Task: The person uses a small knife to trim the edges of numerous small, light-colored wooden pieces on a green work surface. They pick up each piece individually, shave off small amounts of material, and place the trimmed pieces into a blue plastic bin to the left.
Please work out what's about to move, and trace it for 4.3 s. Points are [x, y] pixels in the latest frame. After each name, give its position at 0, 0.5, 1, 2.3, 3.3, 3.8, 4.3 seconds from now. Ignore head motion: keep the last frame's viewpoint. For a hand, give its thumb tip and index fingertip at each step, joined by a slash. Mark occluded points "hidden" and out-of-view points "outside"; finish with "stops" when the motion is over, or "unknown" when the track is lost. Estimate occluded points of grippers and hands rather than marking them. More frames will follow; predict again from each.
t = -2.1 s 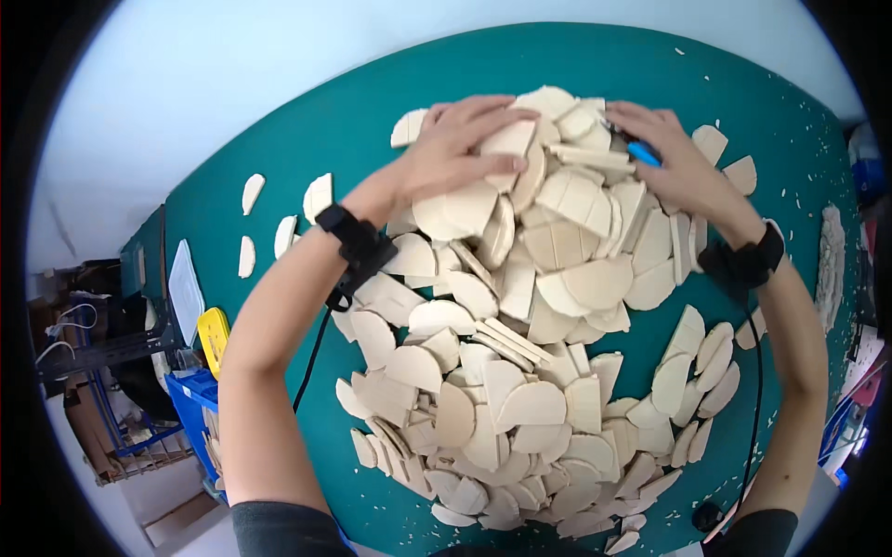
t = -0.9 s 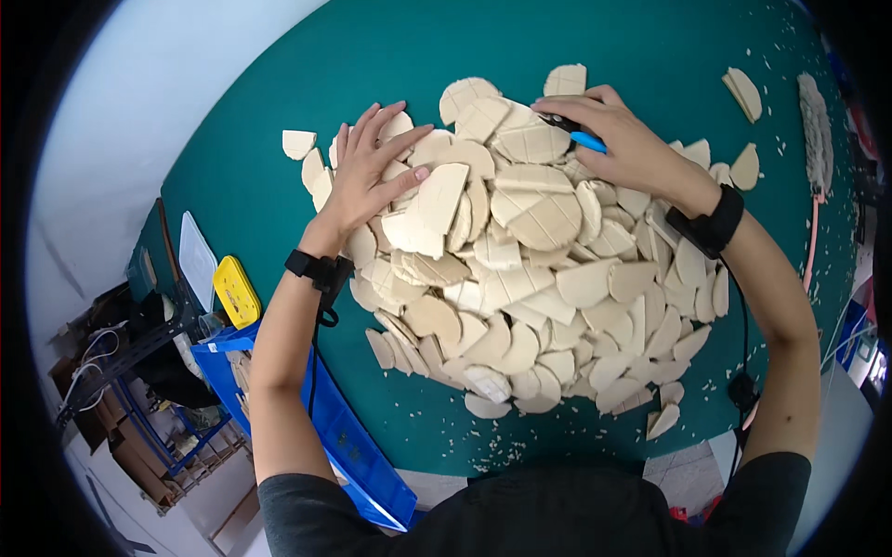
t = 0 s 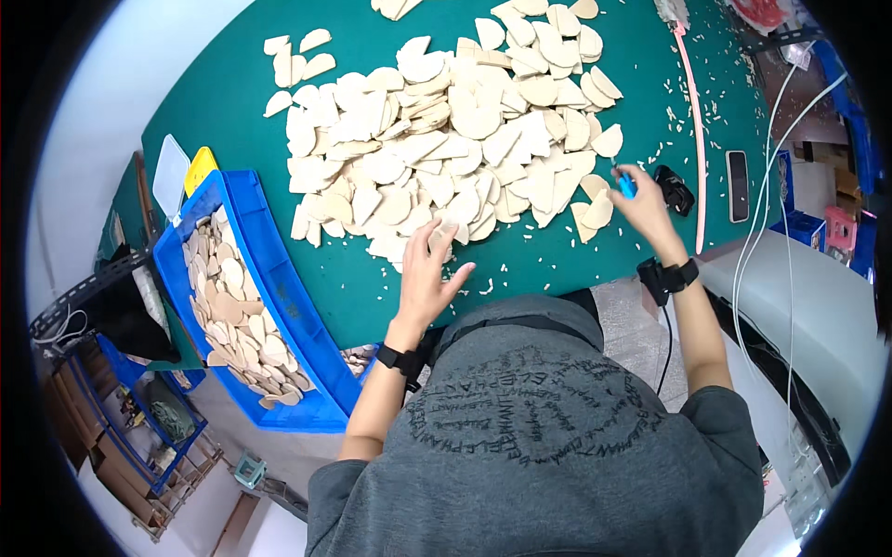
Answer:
blue-handled cutters: [624, 181] [558, 210] [459, 269] [372, 333] [435, 282] [428, 276] [378, 300]
half-round wooden piece: hidden hidden [418, 298] [330, 350] hidden hidden hidden
half-round wooden piece: hidden hidden hidden hidden [371, 275] [373, 270] [349, 320]
left hand: [468, 267]/[455, 226] [465, 227]/[483, 204] [405, 302]/[408, 276] [322, 355]/[317, 333] [348, 277]/[331, 265] [382, 289]/[375, 283] [350, 317]/[347, 294]
right hand: [613, 192]/[620, 170] [545, 218]/[558, 195] [438, 283]/[436, 268] [362, 346]/[368, 330] [417, 298]/[424, 284] [409, 292]/[417, 280] [366, 325]/[364, 303]

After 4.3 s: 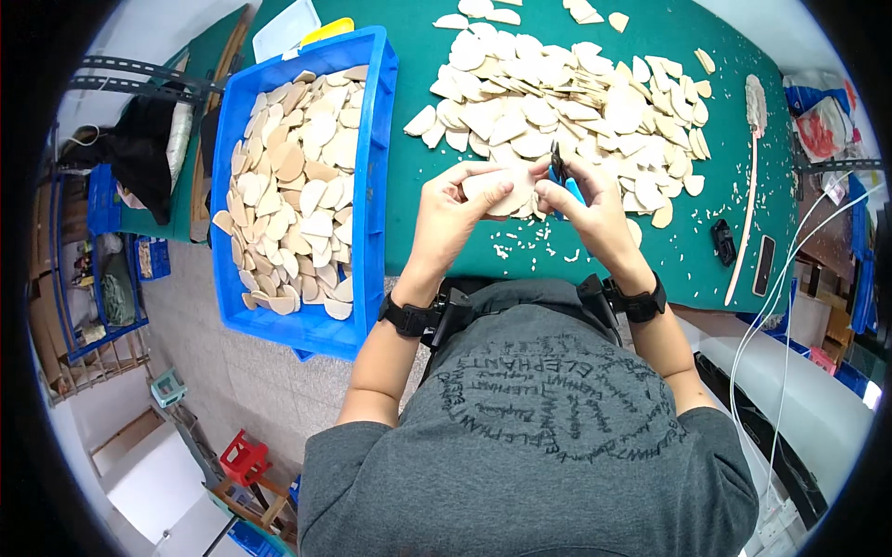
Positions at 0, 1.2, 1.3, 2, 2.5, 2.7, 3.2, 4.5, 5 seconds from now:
blue-handled cutters: [562, 174] [555, 196] [555, 196] [551, 197] [564, 177] [592, 178] [580, 206] [560, 201] [553, 182]
half-round wooden piece: [499, 191] [498, 189] [498, 189] [496, 193] [463, 197] [315, 178] hidden hidden hidden
half-round wooden piece: hidden hidden hidden hidden hidden [486, 188] [487, 173] [502, 208] [509, 243]
left hand: [509, 185]/[507, 169] [507, 183]/[499, 168] [508, 184]/[500, 168] [504, 186]/[497, 170] [464, 185]/[464, 172] [324, 177]/[300, 171] [497, 182]/[488, 175] [508, 199]/[502, 179] [508, 228]/[512, 209]
right hand: [537, 192]/[534, 177] [539, 204]/[538, 196] [538, 204]/[538, 195] [537, 205]/[534, 202] [540, 184]/[541, 187] [567, 183]/[566, 185] [555, 210]/[559, 208] [545, 212]/[546, 202] [530, 190]/[528, 196]

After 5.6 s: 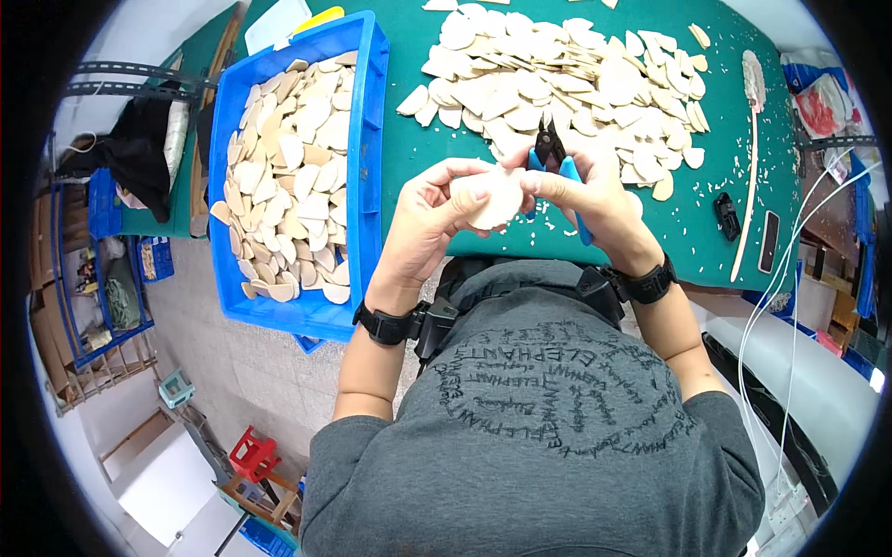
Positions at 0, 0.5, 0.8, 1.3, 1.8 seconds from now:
blue-handled cutters: [552, 155] [562, 168] [606, 153] [592, 186] [556, 187]
half-round wooden piece: [489, 199] [503, 219] [292, 173] hidden hidden
left hand: [482, 188]/[490, 169] [493, 202]/[507, 184] [288, 175]/[276, 165] [509, 190]/[505, 171] [506, 176]/[507, 162]
right hand: [525, 182]/[509, 166] [536, 192]/[520, 186] [588, 153]/[567, 149] [574, 191]/[569, 186] [534, 193]/[534, 178]

